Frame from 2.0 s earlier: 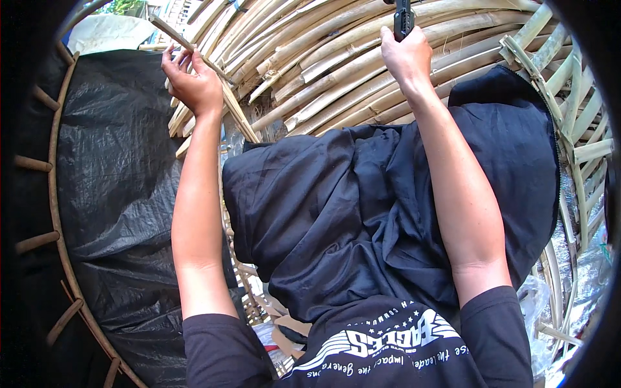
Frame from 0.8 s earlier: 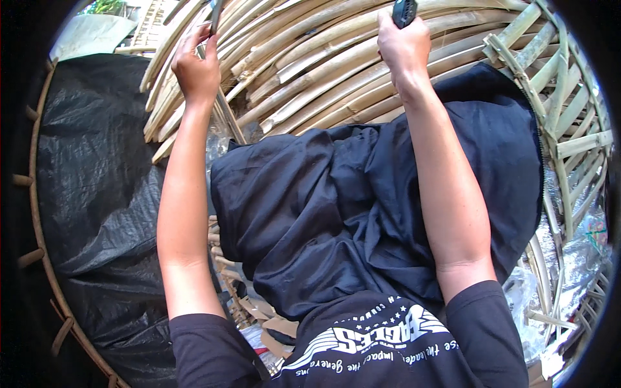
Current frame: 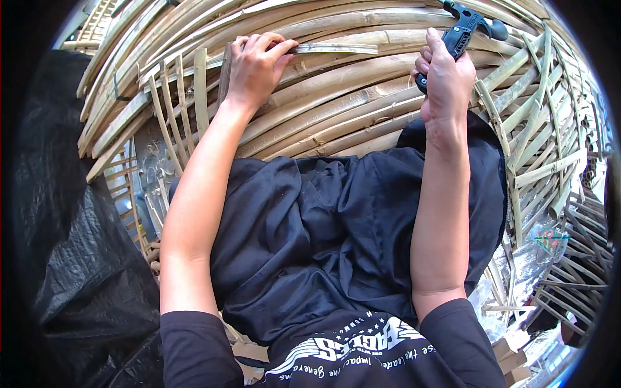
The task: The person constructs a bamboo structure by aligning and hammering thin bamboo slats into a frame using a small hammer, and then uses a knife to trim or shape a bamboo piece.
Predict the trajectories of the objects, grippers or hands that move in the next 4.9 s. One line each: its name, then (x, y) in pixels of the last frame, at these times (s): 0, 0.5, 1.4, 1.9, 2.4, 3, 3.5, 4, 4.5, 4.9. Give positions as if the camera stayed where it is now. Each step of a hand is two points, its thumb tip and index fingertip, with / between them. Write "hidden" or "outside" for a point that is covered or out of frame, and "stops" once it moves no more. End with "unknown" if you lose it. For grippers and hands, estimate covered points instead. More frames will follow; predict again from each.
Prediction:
small black claw hammer: (457, 39) (380, 34) (343, 57) (347, 58) (343, 62) (352, 59) (394, 49) (354, 63) (357, 60) (343, 62)
left hand: (292, 57)/(295, 45) (325, 77)/(304, 34) (342, 84)/(298, 28) stops
right hand: (429, 29)/(432, 44) (366, 47)/(373, 59) (335, 76)/(350, 73) (338, 76)/(354, 73) (335, 83)/(350, 74) (336, 81)/(353, 74) (357, 69)/(372, 71) (348, 65)/(341, 77) (349, 64)/(346, 75) (336, 79)/(347, 80)

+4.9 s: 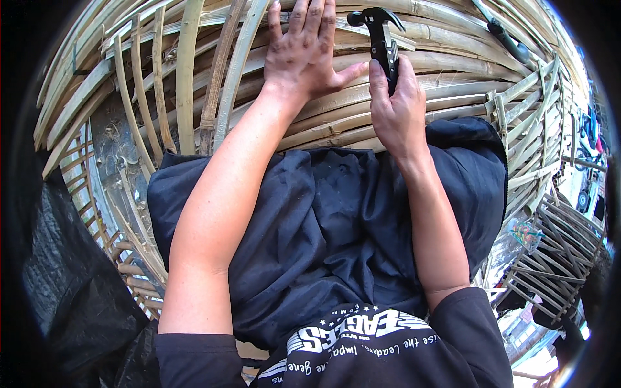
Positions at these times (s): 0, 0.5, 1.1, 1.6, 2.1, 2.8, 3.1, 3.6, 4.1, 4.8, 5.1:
small black claw hammer: (382, 47) (395, 43) (394, 48) (414, 51) (433, 58) (436, 55) (388, 56) (379, 53) (393, 56) (391, 54) (438, 67)
right hand: (372, 64)/(379, 67) (382, 61)/(396, 59) (378, 64)/(395, 64) (387, 65)/(407, 66) (385, 64)/(400, 63) (386, 60)/(401, 61) (371, 64)/(387, 66) (364, 72)/(381, 70) (372, 74)/(390, 72) (370, 75)/(392, 67) (385, 74)/(406, 67)

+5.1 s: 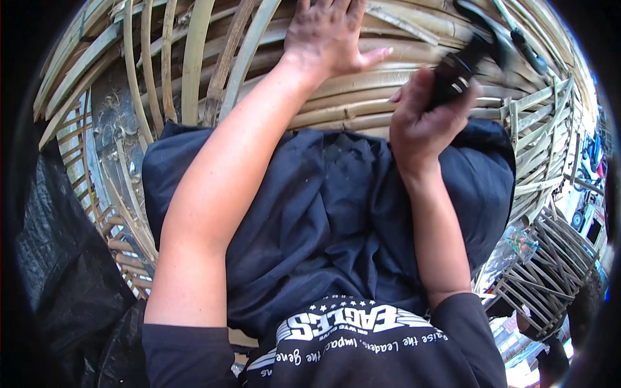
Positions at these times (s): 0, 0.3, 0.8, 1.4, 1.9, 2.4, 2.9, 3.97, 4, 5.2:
small black claw hammer: (463, 64) (461, 65) (470, 46) (514, 73) (517, 65) (496, 53) (470, 40) (446, 37) (447, 38) (401, 91)
joined stained and brown bamboo slats: (373, 12) (371, 10) (368, 12) (355, 5) outside outside hidden hidden hidden (362, 4)
left hand: (390, 48)/outside (387, 51)/outside (384, 40)/outside (336, 6)/outside outside outside unknown
right hand: (410, 62)/(430, 59) (407, 58)/(424, 58) (444, 44)/(446, 55) (509, 63)/(502, 64) (512, 58)/(504, 58) (513, 56)/(503, 53) (479, 46)/(451, 40) (451, 40)/(435, 41) (451, 40)/(437, 40) (412, 116)/(406, 90)

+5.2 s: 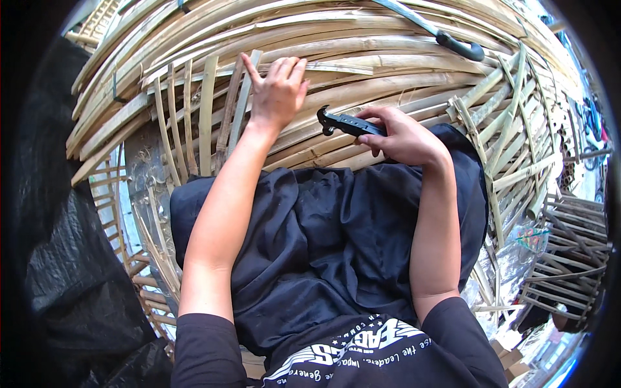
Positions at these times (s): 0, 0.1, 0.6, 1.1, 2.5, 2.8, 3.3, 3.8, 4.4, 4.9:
small black claw hammer: (349, 124) (347, 120) (351, 116) (352, 103) (332, 54) (324, 54) (319, 54) (326, 53) (332, 53) (317, 60)
joined stained and brown bamboo slats: (312, 66) (311, 67) (314, 67) (313, 68) (275, 68) stops
left hand: (304, 81)/(304, 61) (307, 83)/(304, 60) (315, 87)/(304, 60) (315, 86)/(304, 61) (323, 90)/(311, 65) (322, 90)/(309, 61) (325, 89)/(315, 56) stops
right hand: (360, 141)/(356, 123) (356, 135)/(353, 120) (359, 113)/(358, 108) (364, 95)/(365, 92) (338, 2)/(339, 16) outside/(329, 17) outside/(322, 14) outside/(334, 10) outside/(339, 8) (290, 13)/(299, 19)

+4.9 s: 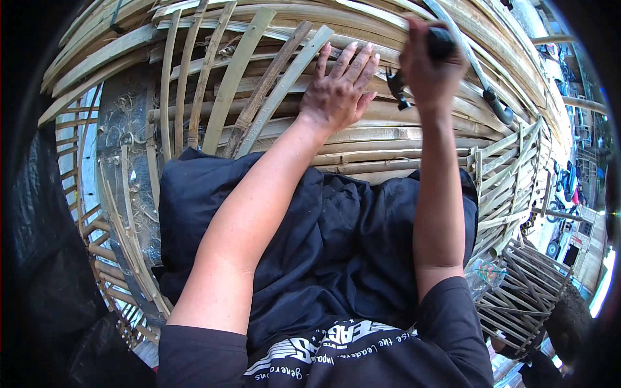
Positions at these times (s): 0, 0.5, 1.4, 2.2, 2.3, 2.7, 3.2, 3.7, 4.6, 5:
small black claw hammer: (404, 78) (503, 103) (452, 195) (435, 187) (435, 184) (434, 182) (439, 189) stops
joined stained and brown bamboo slats: (335, 55) (378, 72) (375, 68) (375, 68) (375, 68) (375, 68) (372, 59) outside hidden hidden
pale gray-green bamboo slat: (279, 89) (279, 89) (279, 89) (279, 71) (276, 69) (264, 58) (259, 44) (202, 4) hidden hidden
bunch of short bamboo slats: (202, 78) (202, 78) (202, 78) (202, 78) (202, 78) (198, 71) (199, 60) (173, 24) hidden hidden
left hand: (371, 94)/(376, 59) (367, 91)/(373, 57) (362, 155)/(369, 122) (262, 97)/(242, 74) (257, 99)/(239, 74) (231, 94)/(231, 58) (225, 79)/(228, 44) (184, 33)/outside unknown
right hand: (405, 17)/(406, 26) (568, 84)/(550, 94) (500, 166)/(489, 177) (482, 164)/(471, 173) (483, 161)/(471, 171) (483, 156)/(470, 168) (487, 164)/(474, 174) stops

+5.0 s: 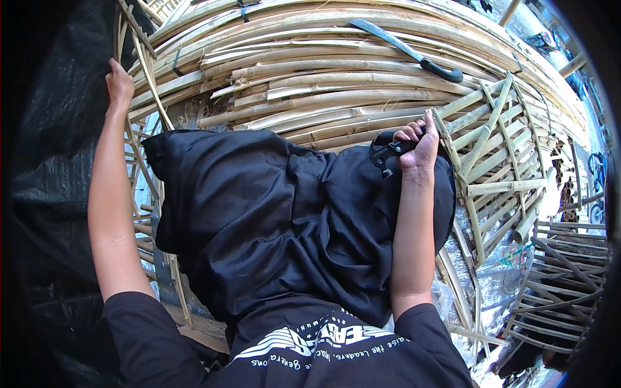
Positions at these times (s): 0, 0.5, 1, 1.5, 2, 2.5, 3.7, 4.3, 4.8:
small black claw hammer: (396, 148) (394, 149) (398, 148) (403, 148) outside (371, 16) (407, 108) (408, 118) (409, 120)
joined stained and brown bamboo slats: (139, 34) (129, 40) (173, 29) (252, 20) (281, 18) (299, 33) (331, 98) (346, 93) (347, 89)
pale gray-green bamboo slat: hidden hidden hidden (200, 49) (224, 47) (234, 63) (304, 35) (269, 46) (269, 46)
bunch of short bamboo slats: (122, 50) (118, 63) (151, 58) (132, 83) (196, 103) (200, 132) (232, 109) stops
left hand: (120, 72)/(114, 61) (98, 71)/(96, 56) (127, 56)/(132, 39) (171, 61)/(188, 42) (192, 63)/(208, 44) (204, 85)/(217, 60) (276, 37)/(288, 25) (263, 144)/(272, 140) (255, 118)/(283, 97)

